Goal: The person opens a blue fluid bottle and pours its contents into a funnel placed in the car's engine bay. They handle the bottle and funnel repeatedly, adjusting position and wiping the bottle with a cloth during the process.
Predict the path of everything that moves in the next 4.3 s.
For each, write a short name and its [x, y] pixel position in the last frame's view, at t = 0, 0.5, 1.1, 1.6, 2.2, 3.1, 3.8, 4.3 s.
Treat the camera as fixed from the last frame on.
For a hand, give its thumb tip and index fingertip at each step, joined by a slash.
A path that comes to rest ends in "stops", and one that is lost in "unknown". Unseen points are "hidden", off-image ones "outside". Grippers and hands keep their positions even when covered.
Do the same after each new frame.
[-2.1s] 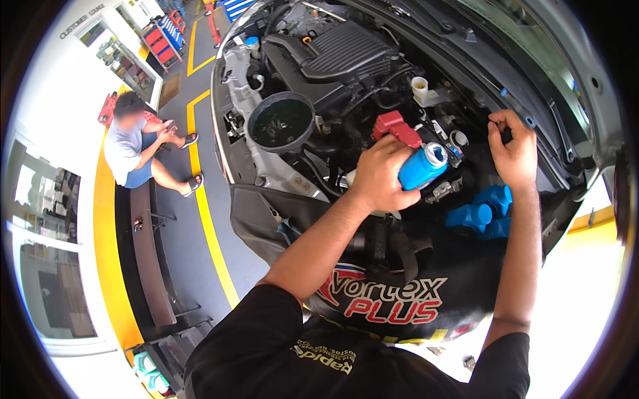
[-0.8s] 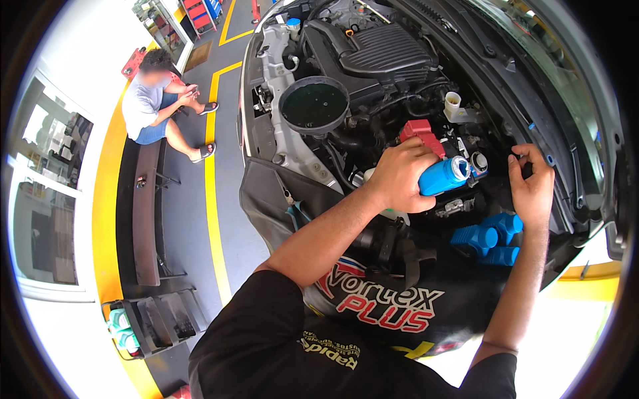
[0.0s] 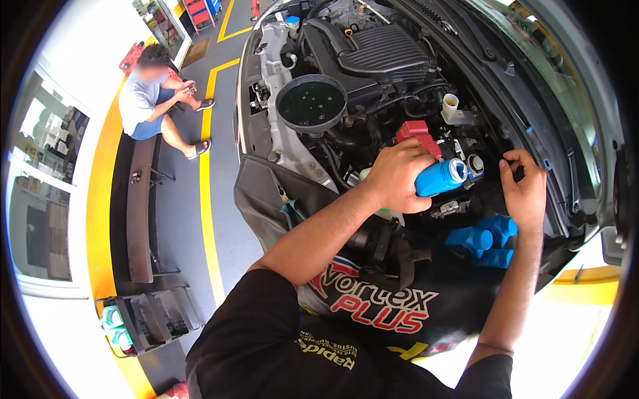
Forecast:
right hand: [504, 161]/[508, 155] [504, 162]/[507, 156] [500, 164]/[503, 159] [500, 165]/[503, 161] [497, 166]/[501, 162] [495, 167]/[499, 164] stops

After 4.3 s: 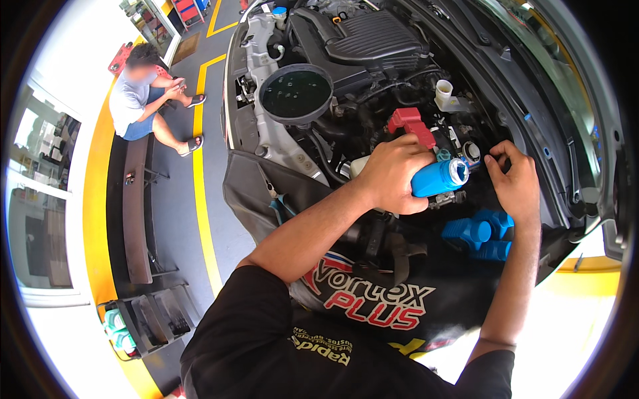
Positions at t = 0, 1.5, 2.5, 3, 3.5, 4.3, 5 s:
open blue fluid bottle: [437, 179] [438, 196] [439, 186] stops
left hand: [418, 196]/[427, 169] [422, 210]/[435, 185] [421, 203]/[431, 175] [421, 203]/[430, 175] unknown

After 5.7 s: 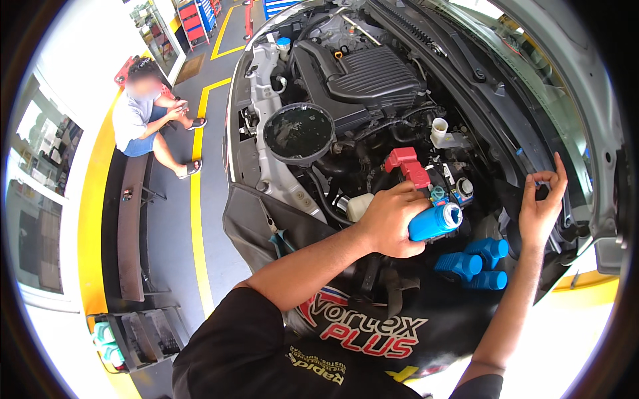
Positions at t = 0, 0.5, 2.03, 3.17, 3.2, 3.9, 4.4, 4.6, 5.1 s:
open blue fluid bottle: [433, 222] [430, 223] [429, 219] [428, 225] [428, 224] [427, 221] [432, 235] [435, 244] [441, 258]
black cloth: [513, 199] [513, 199] [513, 199] [513, 199] [513, 199] [513, 199] [506, 206] [467, 212] [448, 215]
left hand: [418, 238]/[425, 213] [414, 240]/[423, 214] [412, 238]/[422, 208] [411, 243]/[423, 212] [411, 244]/[422, 212] [411, 237]/[420, 214] [417, 253]/[431, 222] [421, 263]/[439, 232] [420, 273]/[440, 243]
right hand: [533, 177]/[556, 151] [532, 177]/[547, 154] [510, 180]/[510, 177] [503, 184]/[505, 182] [502, 185]/[505, 183] [504, 183]/[506, 181] [513, 207]/[512, 177] [478, 223]/[478, 196] [451, 226]/[453, 203]

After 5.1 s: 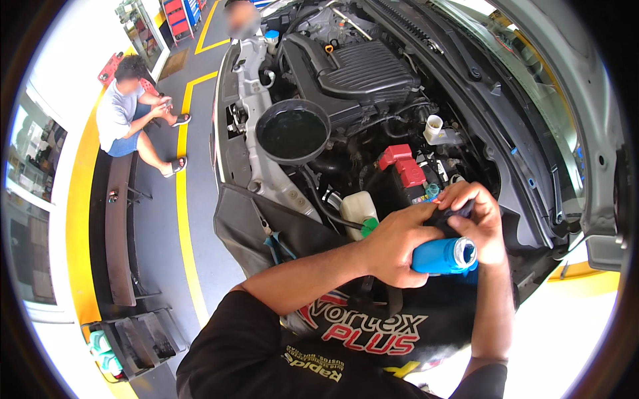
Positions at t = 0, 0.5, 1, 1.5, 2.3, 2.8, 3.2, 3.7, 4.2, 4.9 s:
open blue fluid bottle: [441, 256] [434, 249] [429, 238] [430, 231] [428, 226] [431, 223] [424, 215] [415, 233] [404, 225] [419, 228]
black cloth: [451, 216] [446, 185] [435, 170] [434, 170] [431, 166] [431, 162] [429, 163] [431, 188] [414, 175] [424, 185]
left hand: [421, 271]/[440, 242] [404, 275]/[430, 231] [395, 271]/[416, 218] [402, 260]/[426, 209] [401, 257]/[422, 206] [405, 250]/[417, 208] [412, 241]/[423, 200] [403, 256]/[420, 219] [403, 249]/[415, 206] [405, 249]/[419, 210]
right hand: [452, 226]/[454, 203] [350, 171]/[344, 157] [327, 173]/[325, 159] [328, 172]/[326, 159] [326, 171]/[326, 160] [358, 198]/[356, 184] [484, 184]/[483, 164] [462, 236]/[463, 220] [413, 255]/[430, 213] [412, 256]/[426, 227]

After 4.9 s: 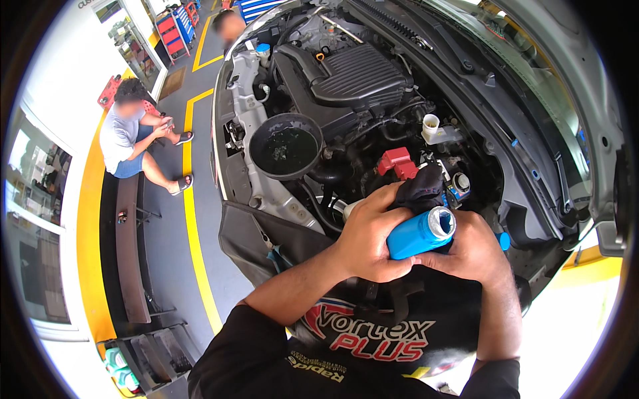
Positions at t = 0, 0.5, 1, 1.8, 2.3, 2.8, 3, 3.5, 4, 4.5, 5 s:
open blue fluid bottle: [419, 234] [406, 235] [417, 238] [422, 237] stops

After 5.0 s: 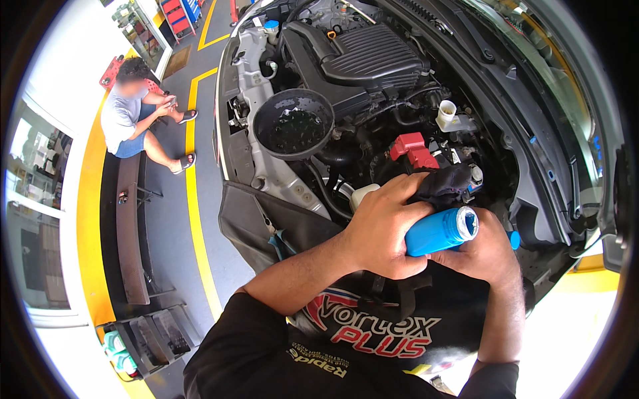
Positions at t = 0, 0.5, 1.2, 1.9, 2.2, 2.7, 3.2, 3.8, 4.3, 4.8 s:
open blue fluid bottle: [438, 231] [439, 232] [439, 231] [431, 235] [429, 238] [433, 241] [431, 268] [436, 257] [440, 236] [485, 195]
black cloth: [444, 185] [445, 185] [446, 186] [438, 185] [437, 186] [442, 192] [443, 220] [448, 212] [450, 196] [483, 154]
left hand: [419, 251]/[429, 217] [418, 252]/[429, 218] [419, 253]/[432, 217] [415, 254]/[431, 215] [414, 256]/[433, 215] [415, 259]/[434, 220] [416, 282]/[438, 244] [420, 272]/[434, 240] [422, 258]/[438, 225] [474, 222]/[478, 187]
right hand: [428, 255]/[438, 232] [429, 255]/[438, 233] [430, 255]/[441, 231] [430, 254]/[443, 226] [428, 257]/[445, 228] [433, 260]/[446, 232] [451, 284]/[459, 266] [443, 267]/[456, 252] [441, 262]/[450, 233] [480, 224]/[487, 202]

